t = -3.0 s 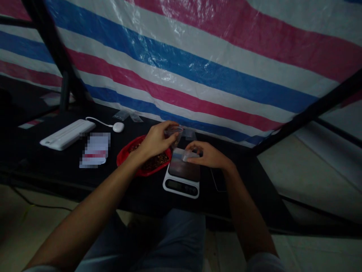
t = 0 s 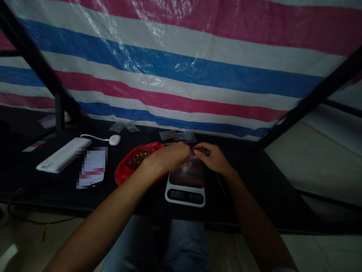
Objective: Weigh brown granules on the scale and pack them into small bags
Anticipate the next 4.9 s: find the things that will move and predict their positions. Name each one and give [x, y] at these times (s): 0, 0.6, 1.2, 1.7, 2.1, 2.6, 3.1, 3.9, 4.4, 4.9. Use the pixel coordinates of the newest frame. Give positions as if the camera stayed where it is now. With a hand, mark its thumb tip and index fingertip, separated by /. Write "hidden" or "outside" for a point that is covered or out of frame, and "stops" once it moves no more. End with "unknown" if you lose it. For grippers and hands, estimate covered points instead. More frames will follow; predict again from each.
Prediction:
left hand: [184, 161]/[189, 166] [190, 162]/[196, 165] [181, 169]/[178, 169] [176, 154]/[177, 154] [162, 169]/[167, 163] [156, 163]/[163, 163] [173, 158]/[178, 159] [185, 162]/[190, 169] [191, 167]/[197, 167] [151, 166]/[158, 160]

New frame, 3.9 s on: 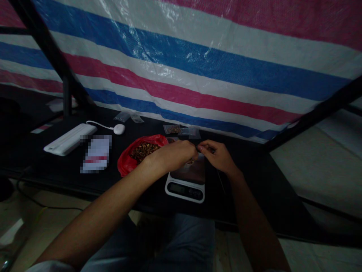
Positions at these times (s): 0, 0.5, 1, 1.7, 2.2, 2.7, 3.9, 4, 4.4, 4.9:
left hand: [188, 158]/[192, 165] [194, 163]/[200, 164] [154, 158]/[161, 153] [153, 154]/[160, 156] [189, 157]/[193, 164] [189, 160]/[193, 166] [179, 155]/[185, 154] [180, 155]/[185, 155] [179, 154]/[184, 159] [189, 155]/[193, 165]
right hand: [199, 147]/[197, 150] [198, 148]/[196, 150] [195, 149]/[194, 151] [195, 149]/[194, 151] [197, 149]/[195, 152] [199, 148]/[197, 151] [192, 159]/[189, 160] [193, 156]/[191, 158] [194, 154]/[192, 156] [196, 153]/[193, 155]

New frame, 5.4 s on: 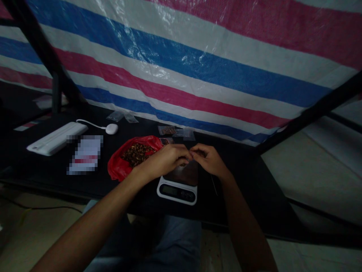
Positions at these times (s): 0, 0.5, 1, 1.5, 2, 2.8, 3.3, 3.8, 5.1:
red plastic bag of brown granules: [134, 157] [143, 157] [142, 151] [134, 158] stops
left hand: [189, 162]/[193, 162] [150, 172]/[153, 166] [131, 165]/[137, 166] [158, 160]/[163, 159] [161, 155]/[166, 157] [184, 164]/[189, 163] [179, 159]/[186, 158] [158, 162]/[161, 163] [184, 153]/[186, 155]
right hand: [192, 153]/[189, 155] [191, 151]/[189, 153] [190, 152]/[187, 153] [189, 152]/[187, 154] [190, 152]/[187, 154] [186, 162]/[186, 161] [187, 159]/[186, 161] stops

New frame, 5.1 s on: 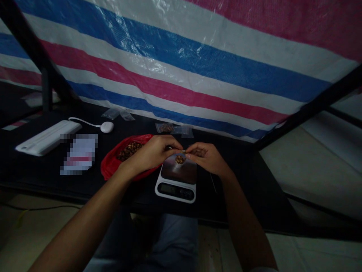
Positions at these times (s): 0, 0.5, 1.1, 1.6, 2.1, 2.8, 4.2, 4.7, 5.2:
small clear zip bag: [165, 139] [165, 139] [165, 139] [167, 140] [166, 134] [167, 134] [151, 158] [146, 154] [148, 152]
left hand: [182, 151]/[184, 152] [181, 154]/[189, 155] [181, 160]/[185, 154] [162, 147]/[170, 150] [168, 141]/[169, 144] [178, 153]/[180, 158] [158, 143]/[157, 147] [154, 166]/[158, 143] [158, 159]/[155, 147]
right hand: [185, 156]/[184, 154] [184, 157]/[181, 158] [184, 155]/[182, 156] [182, 179]/[181, 182] [184, 156]/[179, 157] [187, 153]/[182, 154] [163, 151]/[161, 150] [153, 149]/[156, 151] [176, 145]/[173, 141]

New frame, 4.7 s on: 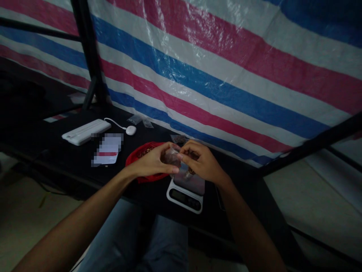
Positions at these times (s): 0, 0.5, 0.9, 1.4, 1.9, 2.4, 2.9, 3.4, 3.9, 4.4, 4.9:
small clear plastic measuring cup: [190, 172] [190, 172] [192, 172] [192, 167] [184, 162] [181, 164] [189, 170] [191, 170] hidden hidden hidden
small clear zip bag: [173, 159] [170, 158] [176, 167] [180, 167] [173, 166] [171, 167] [173, 167] [172, 169] [173, 172] [170, 173] [189, 158]
left hand: [179, 169]/[180, 151] [178, 165]/[175, 155] [181, 173]/[179, 165] [184, 174]/[182, 164] [179, 172]/[178, 164] [178, 176]/[176, 159] [180, 174]/[172, 165] [177, 171]/[171, 163] [172, 163]/[172, 166] [173, 164]/[174, 168] [154, 160]/[158, 161]
right hand: [178, 155]/[180, 157] [196, 156]/[192, 152] [193, 179]/[193, 169] [192, 173]/[189, 164] [182, 169]/[177, 166] [180, 169]/[170, 161] [186, 177]/[185, 166] [182, 169]/[182, 171] [182, 168]/[181, 170] [176, 166]/[176, 169] [198, 154]/[197, 157]

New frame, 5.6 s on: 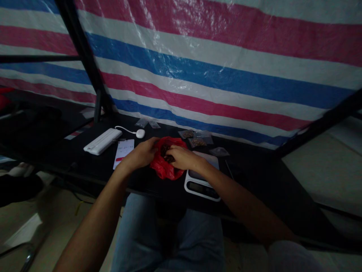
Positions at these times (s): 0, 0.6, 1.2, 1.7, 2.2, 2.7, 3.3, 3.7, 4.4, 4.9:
left hand: [157, 148]/[164, 141] [168, 162]/[171, 156] [168, 159]/[172, 159] [181, 155]/[183, 154] [204, 160]/[207, 166] [179, 156]/[185, 156] [177, 154]/[183, 157] [206, 161]/[212, 163] [210, 162]/[214, 164] [176, 176]/[179, 176]
right hand: [170, 162]/[166, 160] [176, 158]/[171, 160] [208, 156]/[203, 159] [203, 165]/[200, 162] [215, 142]/[213, 145] [212, 145]/[210, 146] [210, 146]/[208, 148] [211, 146]/[208, 149] [213, 147]/[210, 150] [201, 158]/[197, 158]

